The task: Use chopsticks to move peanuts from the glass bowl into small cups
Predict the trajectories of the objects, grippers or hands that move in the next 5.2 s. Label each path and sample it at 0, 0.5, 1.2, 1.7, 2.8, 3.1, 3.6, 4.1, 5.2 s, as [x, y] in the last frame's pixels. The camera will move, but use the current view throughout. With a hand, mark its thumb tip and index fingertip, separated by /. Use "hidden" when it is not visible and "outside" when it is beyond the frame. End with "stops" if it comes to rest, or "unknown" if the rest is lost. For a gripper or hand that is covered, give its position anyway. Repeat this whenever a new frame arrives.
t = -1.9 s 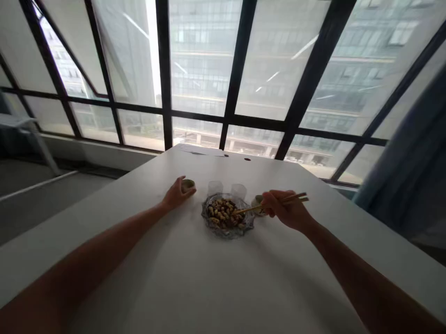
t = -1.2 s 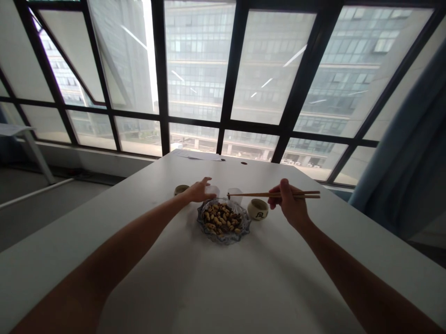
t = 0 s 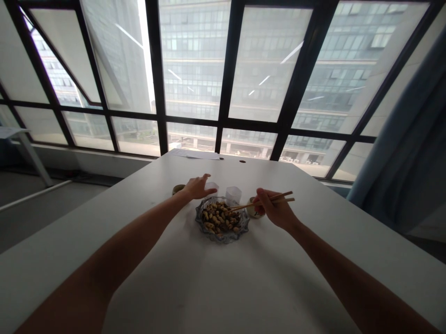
pair of wooden chopsticks: [262, 202] [261, 202] [268, 224] [267, 225] [264, 225] [264, 223] [265, 223] [268, 225] [266, 208]
green ceramic cup: [178, 189] [181, 191] [183, 192] [188, 195] [186, 192] [185, 192] [183, 191] stops
left hand: [215, 190]/[210, 177] [190, 194]/[183, 182] [191, 199]/[182, 185] [192, 203]/[192, 185] [192, 201]/[186, 184] [192, 201]/[185, 185] [191, 195]/[180, 184] [214, 194]/[212, 178] [215, 194]/[213, 180]
right hand: [258, 189]/[256, 204] [255, 191]/[255, 203] [280, 212]/[271, 223] [273, 217]/[264, 223] [265, 218]/[262, 224] [266, 215]/[261, 223] [268, 215]/[262, 222] [266, 218]/[262, 221] [259, 187]/[260, 210]

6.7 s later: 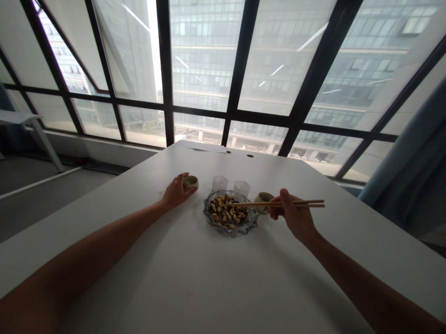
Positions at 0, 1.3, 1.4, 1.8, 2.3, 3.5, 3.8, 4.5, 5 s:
pair of wooden chopsticks: [277, 204] [340, 191] [326, 193] [349, 188] [277, 210] [275, 211] [265, 215] [272, 205] [304, 194]
ceramic cup with black characters: [264, 202] [274, 201] [275, 201] [272, 201] [265, 200] stops
left hand: [195, 187]/[189, 174] [267, 212]/[271, 192] [268, 213]/[271, 191] [271, 213]/[265, 193] [215, 181]/[214, 173] [200, 187]/[196, 177] [200, 187]/[197, 177] [199, 187]/[197, 177] [218, 184]/[213, 171]
right hand: [282, 189]/[272, 202] [330, 176]/[318, 192] [314, 185]/[312, 199] [349, 167]/[327, 188] [273, 196]/[270, 213] [271, 201]/[266, 211] [258, 210]/[256, 216] [278, 192]/[268, 203] [302, 181]/[291, 193]

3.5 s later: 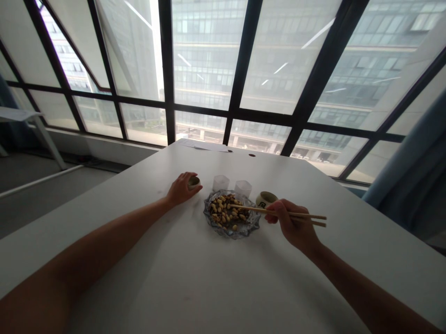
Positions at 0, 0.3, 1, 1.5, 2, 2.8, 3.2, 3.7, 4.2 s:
pair of wooden chopsticks: [277, 213] [267, 216] [275, 206] [309, 195] [334, 191] [324, 194] [356, 192] [278, 211] [275, 215]
left hand: [200, 186]/[197, 176] [200, 186]/[197, 177] [200, 186]/[197, 177] [219, 184]/[214, 170] [271, 216]/[264, 197] [272, 216]/[266, 195] [259, 199]/[260, 183] [200, 182]/[197, 174] [198, 185]/[195, 177]
right hand: [274, 202]/[268, 212] [260, 212]/[258, 218] [281, 193]/[270, 205] [306, 182]/[295, 194] [329, 173]/[319, 191] [315, 180]/[310, 196] [359, 166]/[330, 189] [267, 204]/[269, 216] [271, 199]/[266, 216]

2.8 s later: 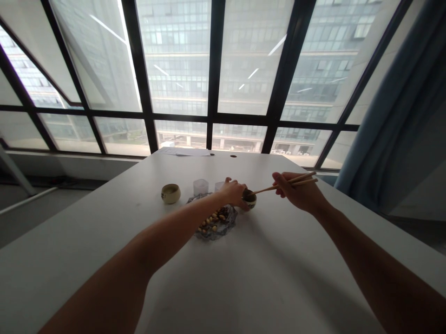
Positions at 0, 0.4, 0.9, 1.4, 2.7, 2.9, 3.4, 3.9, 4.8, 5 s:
pair of wooden chopsticks: [284, 185] [302, 179] [247, 206] [244, 210] [244, 208] [246, 205] [246, 203] [244, 210] stops
left hand: [251, 211]/[245, 192] [237, 197]/[237, 182] [180, 188]/[177, 181] [179, 192]/[175, 184] [179, 192]/[175, 185] [179, 192]/[175, 185] [179, 192]/[175, 185] [179, 192]/[175, 185] [179, 192]/[175, 184] [180, 195]/[171, 182]
right hand: [273, 173]/[275, 188] [299, 157]/[286, 179] [236, 201]/[241, 212] [238, 195]/[239, 213] [235, 202]/[237, 211] [240, 195]/[239, 206] [248, 189]/[244, 202] [248, 196]/[247, 208] stops

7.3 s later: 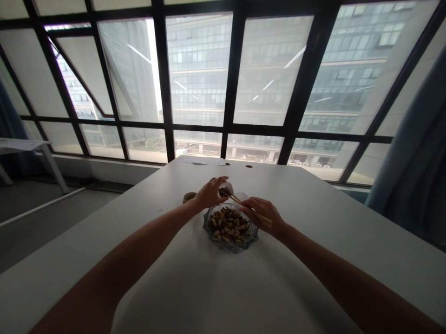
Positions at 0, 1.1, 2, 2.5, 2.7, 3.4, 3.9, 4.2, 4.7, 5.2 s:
pair of wooden chopsticks: [249, 208] [264, 218] [269, 211] [276, 205] [275, 208] [276, 232] [272, 233] [272, 235] [245, 206] [220, 211]
small clear plastic cup: [225, 190] [218, 197] stops
left hand: [227, 198]/[228, 179] [197, 197]/[194, 189] [197, 199]/[193, 191] [197, 199]/[193, 191] [198, 201]/[192, 191] [202, 211]/[199, 193] stops
right hand: [240, 209]/[241, 210] [256, 200]/[257, 219] [258, 201]/[266, 218] [277, 182]/[274, 202] [282, 192]/[273, 208] [283, 217]/[277, 231] [279, 218]/[275, 232] [279, 219]/[276, 235] [246, 196]/[240, 208] [212, 206]/[219, 216]

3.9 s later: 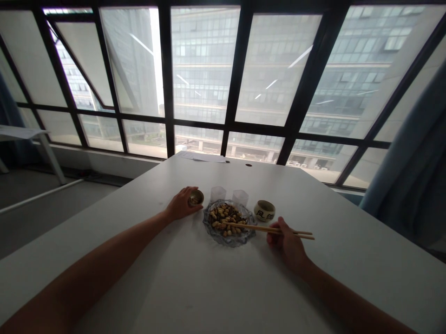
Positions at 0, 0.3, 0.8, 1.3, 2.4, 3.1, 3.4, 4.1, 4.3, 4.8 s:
pair of wooden chopsticks: [269, 230] [269, 232] [245, 203] [220, 207] [249, 203] [253, 222] [267, 215] [274, 222] [255, 213] [247, 203]
right hand: [277, 216]/[272, 229] [277, 217]/[273, 232] [246, 193]/[240, 205] [212, 202]/[219, 212] [245, 194]/[242, 205] [246, 217]/[250, 230] [268, 203]/[263, 215] [270, 210]/[267, 219] [250, 207]/[250, 219] [241, 191]/[239, 205]

